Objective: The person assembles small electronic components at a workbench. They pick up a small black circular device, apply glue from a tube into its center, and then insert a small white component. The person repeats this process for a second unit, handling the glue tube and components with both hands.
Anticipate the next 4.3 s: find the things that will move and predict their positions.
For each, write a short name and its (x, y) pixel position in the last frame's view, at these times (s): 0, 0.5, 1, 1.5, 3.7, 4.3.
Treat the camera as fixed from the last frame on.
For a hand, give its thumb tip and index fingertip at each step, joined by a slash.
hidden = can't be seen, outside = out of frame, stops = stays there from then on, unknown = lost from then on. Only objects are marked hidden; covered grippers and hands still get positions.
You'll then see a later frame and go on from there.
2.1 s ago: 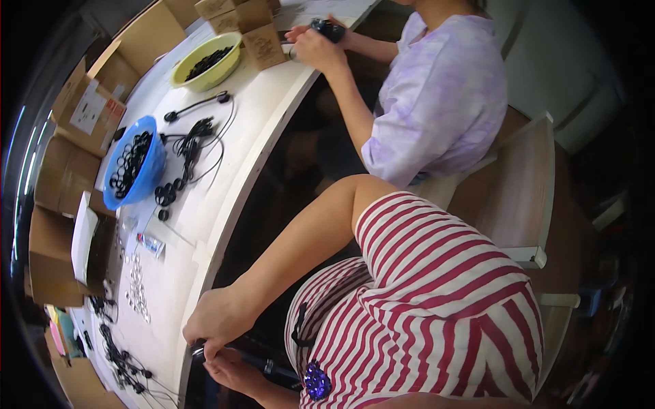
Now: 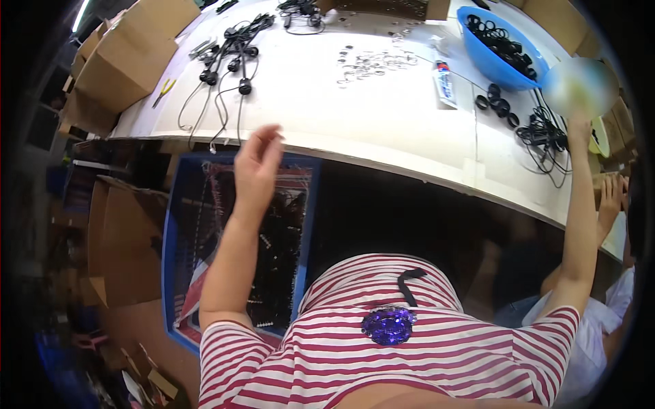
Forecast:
black gooseneck lamp with cable: (244, 63) (239, 59) (180, 51) (308, 209) (356, 209) (317, 177)
left hand: (276, 142)/(276, 129) (248, 82)/(236, 79) (184, 80)/(190, 70) (242, 207)/(258, 197) (297, 177)/(319, 150) (272, 182)/(284, 132)
right hand: (565, 101)/(569, 96) (382, 105)/(376, 91) (395, 94)/(389, 84) (370, 205)/(362, 173) (394, 253)/(409, 208) (374, 227)/(374, 219)

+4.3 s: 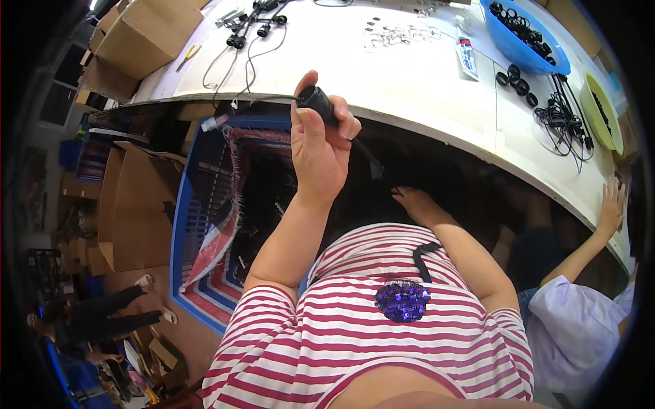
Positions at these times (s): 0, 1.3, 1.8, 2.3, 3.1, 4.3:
black gooseneck lamp with cable: (343, 129) (421, 174) (423, 181) (426, 200) (423, 196) (424, 176)
left hand: (299, 113)/(314, 75) (432, 181)/(436, 159) (422, 197)/(428, 168) (397, 151)/(407, 149) (401, 175)/(402, 170) (404, 162)/(400, 166)
right hand: (396, 197)/(395, 190) (424, 164)/(420, 157) (421, 171)/(420, 168) (415, 184)/(413, 192) (420, 180)/(419, 187) (423, 175)/(420, 165)

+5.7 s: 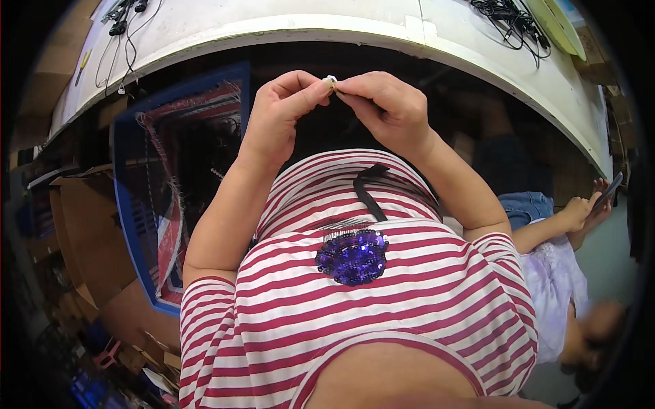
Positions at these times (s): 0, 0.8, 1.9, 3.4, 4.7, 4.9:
black gooseneck lamp with cable: (358, 105) (353, 111) (273, 100) (305, 111) (297, 111) (298, 111)
white glue tube: hidden hidden outside (355, 130) (341, 134) (342, 135)
left hand: (324, 84)/(326, 91) (314, 82)/(316, 79) (303, 98)/(292, 94) (343, 122)/(341, 109) (332, 120)/(328, 114) (331, 122)/(328, 114)
right hand: (347, 96)/(342, 87) (337, 88)/(333, 77) outside (340, 111)/(352, 117) (327, 109)/(349, 119) (328, 109)/(347, 120)

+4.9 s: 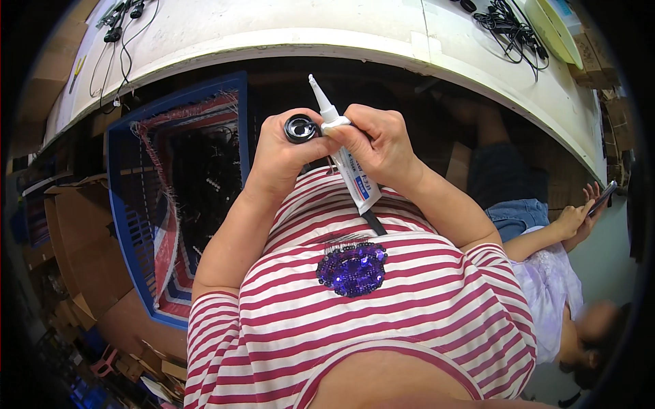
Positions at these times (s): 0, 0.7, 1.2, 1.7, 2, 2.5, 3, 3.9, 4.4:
black gooseneck lamp with cable: (300, 130) (309, 120) (296, 128) (299, 125) (295, 121) (304, 110) (315, 95) (291, 90) (307, 92)
white glue tube: (348, 162) (438, 116) (409, 152) (396, 150) (376, 169) (386, 145) (403, 0) outside outside
left hand: (333, 142)/(330, 133) (308, 120)/(315, 109) (330, 131)/(318, 130) (325, 134)/(317, 125) (322, 131)/(315, 121) (332, 121)/(321, 109) (329, 111)/(331, 83) (307, 93)/(291, 37) (343, 109)/(330, 39)
right hand: (331, 130)/(349, 139) (415, 67)/(427, 116) (372, 111)/(399, 156) (357, 112)/(374, 155) (342, 129)/(335, 155) (345, 105)/(339, 135) outside (314, 155)/(302, 133) (313, 159)/(316, 162)

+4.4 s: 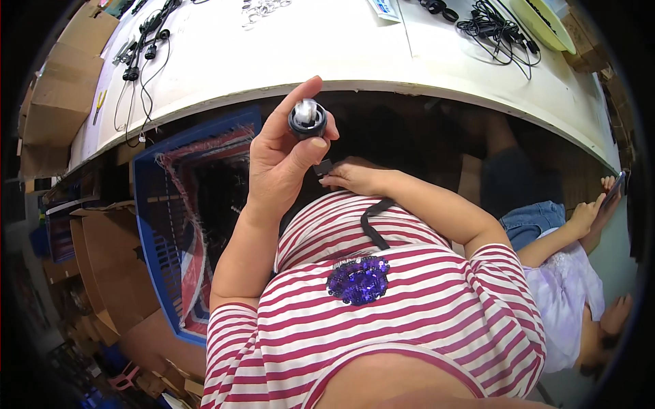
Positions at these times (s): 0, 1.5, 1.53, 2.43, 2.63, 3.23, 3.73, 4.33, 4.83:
black gooseneck lamp with cable: (309, 125) (305, 145) (308, 147) (303, 131) (317, 134) (335, 140) (321, 134) (294, 131) (314, 130)
small clear lens: hidden hidden hidden (298, 109) (312, 129) (318, 129) (322, 130) (294, 125) (317, 124)
black ring cap: hidden hidden hidden hidden hidden hidden (432, 5) (349, 51) (322, 111)
left hand: (326, 142)/(314, 80) (316, 153)/(316, 134) (318, 157)/(317, 135) (306, 144)/(317, 130) (324, 149)/(328, 139) (345, 150)/(347, 130) (330, 149)/(337, 129) (302, 147)/(313, 123) (321, 149)/(324, 130)
right hand: (324, 184)/(329, 187) (315, 4)/outside (309, 3)/outside (307, 111)/(303, 96) (326, 134)/(316, 118) (353, 132)/(347, 122) (431, 8)/outside (352, 57)/(345, 39) (336, 120)/(314, 95)

